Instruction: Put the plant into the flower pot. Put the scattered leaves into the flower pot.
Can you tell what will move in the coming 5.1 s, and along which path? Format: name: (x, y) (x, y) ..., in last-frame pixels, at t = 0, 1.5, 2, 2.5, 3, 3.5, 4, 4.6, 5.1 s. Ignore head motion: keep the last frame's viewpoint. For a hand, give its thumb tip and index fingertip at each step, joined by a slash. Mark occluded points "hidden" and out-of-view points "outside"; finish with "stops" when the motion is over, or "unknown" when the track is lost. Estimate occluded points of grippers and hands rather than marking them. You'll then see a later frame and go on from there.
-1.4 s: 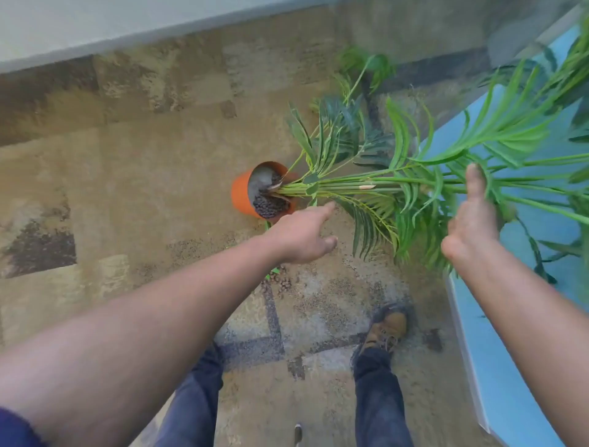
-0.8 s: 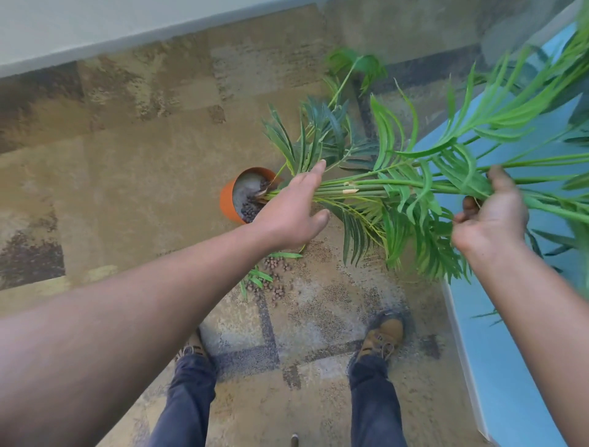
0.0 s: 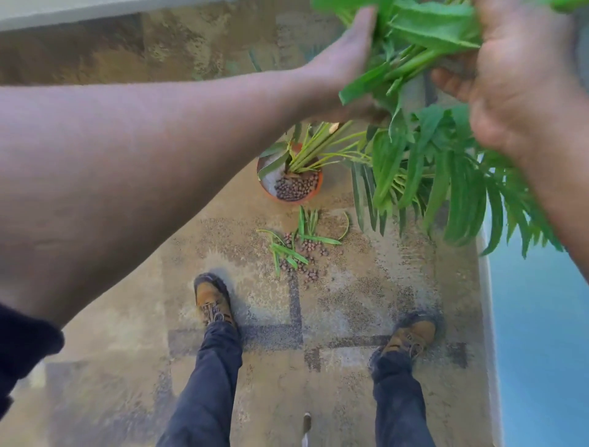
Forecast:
narrow green leaf: (320, 240) (320, 240) (320, 240) (320, 240) (320, 240) (320, 240) (320, 240) (318, 240) (334, 210)

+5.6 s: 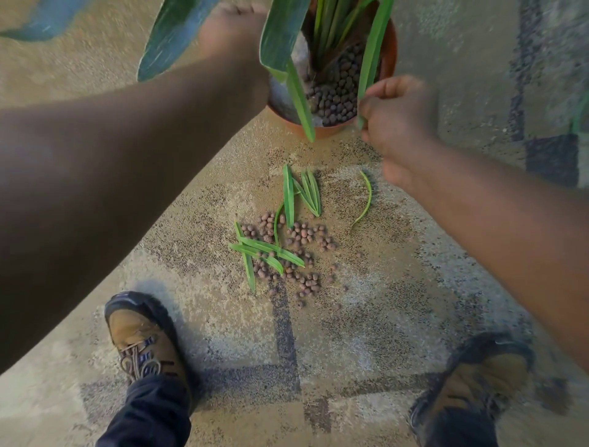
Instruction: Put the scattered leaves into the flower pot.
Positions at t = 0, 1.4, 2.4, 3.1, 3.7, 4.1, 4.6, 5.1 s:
narrow green leaf: (289, 196) (289, 196) (287, 195) (287, 146) (291, 55) (282, 70) stops
narrow green leaf: (369, 197) (369, 197) (366, 196) (364, 125) (338, 96) (344, 86) stops
narrow green leaf: (277, 218) (277, 218) (277, 218) (277, 218) (277, 218) (277, 218) (283, 202) (272, 198)

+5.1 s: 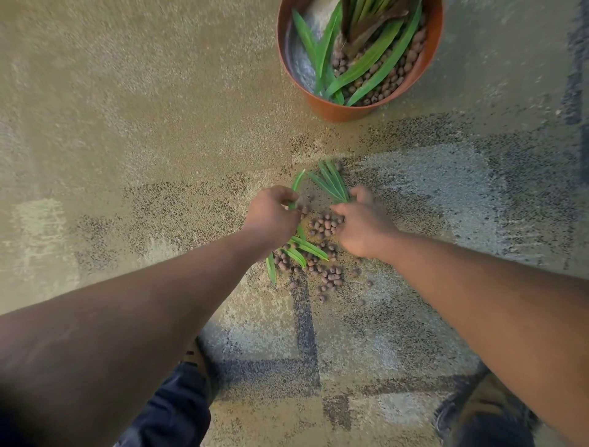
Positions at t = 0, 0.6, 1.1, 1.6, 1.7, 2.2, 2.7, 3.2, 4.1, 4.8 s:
narrow green leaf: (296, 187) (287, 188) (294, 193) (323, 86) (328, 68) (329, 41) (324, 59) (320, 73) stops
green multi-blade leaf sprig: (332, 182) (396, 184) (390, 186) (380, 88) (375, 68) (403, 36) (383, 48) stops
narrow green leaf: (271, 268) (271, 268) (271, 268) (271, 268) (271, 268) (271, 268) (271, 268) (271, 268) (267, 245) (243, 168)
narrow green leaf: (295, 255) (295, 255) (295, 255) (295, 255) (295, 255) (295, 255) (295, 255) (295, 255) (301, 237) (338, 173)
left hand: (293, 211)/(295, 196) (292, 206)/(292, 188) (299, 206)/(299, 189) (319, 94)/(313, 69) (327, 76)/(318, 54) (305, 51)/(316, 13) (333, 68)/(325, 75) (267, 216)/(282, 199) (270, 255)/(259, 242) (258, 189)/(245, 171)
right hand: (343, 231)/(337, 208) (359, 226)/(352, 203) (388, 225)/(389, 196) (389, 112)/(381, 106) (389, 91)/(380, 84) (414, 39)/(406, 36) (411, 68)/(397, 44) (338, 234)/(332, 231) (322, 267)/(314, 256) (349, 208)/(347, 198)

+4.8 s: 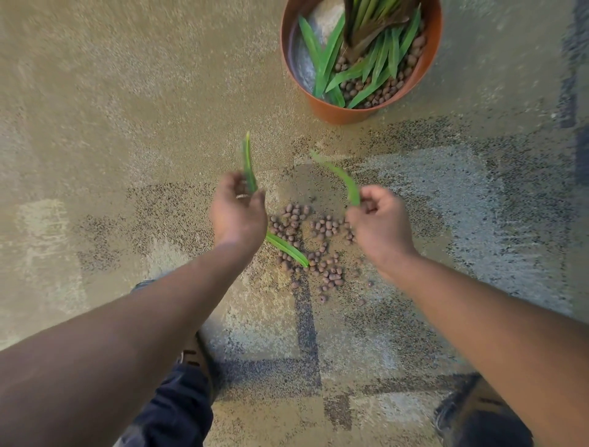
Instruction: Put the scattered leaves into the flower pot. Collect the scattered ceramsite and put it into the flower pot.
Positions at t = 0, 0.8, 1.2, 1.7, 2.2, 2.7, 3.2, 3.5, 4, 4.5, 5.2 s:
narrow green leaf: (249, 168) (327, 7) (319, 43) stops
narrow green leaf: (341, 173) (414, 33) (377, 56) stops
narrow green leaf: (287, 249) (287, 249) (287, 249) (287, 243) (301, 229) (310, 133) (320, 17) (309, 35) stops
handful of brown clay pebbles: hidden hidden hidden hidden hidden hidden hidden hidden (351, 231) (349, 240) (364, 206)
handful of brown clay pebbles: hidden hidden hidden hidden hidden hidden hidden (276, 223) (280, 230) (283, 237) (282, 249)
left hand: (261, 189)/(249, 171) (306, 69)/(320, 36) (291, 108)/(306, 89) (256, 246)/(274, 234) (281, 203)/(280, 195) (333, 73)/(319, 73) (300, 60)/(319, 50) (310, 82)/(308, 67) (280, 229)/(285, 200) (275, 240)/(282, 228) (272, 245)/(282, 242)
right hand: (350, 208)/(349, 198) (408, 57)/(412, 44) (377, 136)/(376, 124) (311, 284)/(302, 254) (330, 241)/(329, 234) (330, 100)/(329, 81) (351, 108)/(345, 89) (359, 132)/(352, 88) (350, 237)/(349, 207) (358, 252)/(354, 238) (345, 216)/(350, 206)

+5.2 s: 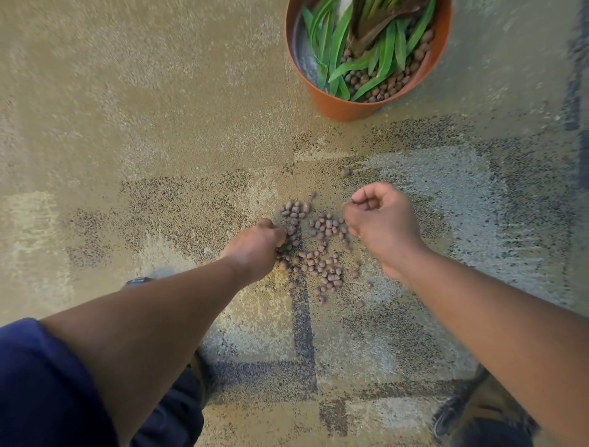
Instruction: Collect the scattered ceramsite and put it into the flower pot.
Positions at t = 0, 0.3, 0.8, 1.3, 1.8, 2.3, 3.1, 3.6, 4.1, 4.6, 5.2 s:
handful of brown clay pebbles: (367, 204) (381, 159) hidden hidden hidden hidden hidden hidden hidden hidden hidden
handful of brown clay pebbles: (281, 247) (279, 241) (294, 160) hidden hidden hidden hidden hidden hidden hidden hidden
handful of brown clay pebbles: hidden hidden hidden hidden hidden (337, 236) (339, 244) (349, 243) (359, 242) (368, 212) (385, 154)
handful of brown clay pebbles: hidden hidden hidden hidden hidden (285, 235) (297, 237) (292, 238) (287, 220) (291, 211) (296, 148)
left hand: (270, 244)/(281, 240) (273, 243)/(282, 242) (308, 149)/(314, 152) (321, 64)/(326, 41) (277, 226)/(275, 193) (278, 230)/(281, 233) (291, 239)/(297, 241) (286, 237)/(294, 237) (296, 222)/(306, 218) (303, 210)/(310, 210) (314, 143)/(315, 132)
right hand: (347, 213)/(352, 203) (352, 169)/(360, 158) (372, 120)/(382, 109) (384, 91)/(384, 69) (341, 243)/(340, 207) (352, 245)/(342, 233) (348, 251)/(345, 235) (351, 252)/(353, 244) (358, 250)/(361, 250) (366, 249)/(361, 255) (370, 153)/(376, 136)

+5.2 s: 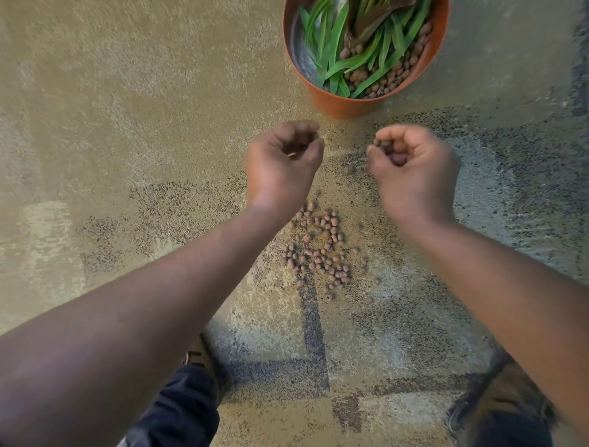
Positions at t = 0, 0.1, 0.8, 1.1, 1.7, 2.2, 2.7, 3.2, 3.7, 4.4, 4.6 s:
handful of brown clay pebbles: (387, 149) (391, 135) hidden hidden hidden hidden hidden hidden hidden hidden hidden
handful of brown clay pebbles: (298, 147) (295, 133) hidden hidden hidden hidden hidden hidden hidden hidden hidden
handful of brown clay pebbles: hidden hidden hidden hidden hidden hidden hidden hidden (335, 236) (350, 244) (354, 230)
handful of brown clay pebbles: hidden hidden hidden hidden hidden hidden hidden hidden (304, 225) (295, 230) (290, 214)
left hand: (316, 142)/(316, 131) (316, 126)/(316, 115) (317, 82)/(323, 57) (289, 154)/(298, 146) (284, 164)/(286, 161) (293, 180)/(293, 178) (295, 183)/(293, 184) (301, 197)/(300, 189) (288, 235)/(305, 220) (291, 232)/(299, 233) (298, 220)/(303, 217)
right hand: (372, 149)/(377, 132) (374, 136)/(380, 119) (380, 88)/(373, 63) (383, 154)/(365, 150) (394, 188)/(379, 178) (385, 191)/(368, 186) (383, 207)/(367, 198) (373, 210)/(359, 203) (338, 247)/(336, 228) (352, 247)/(350, 246) (344, 236)/(344, 230)

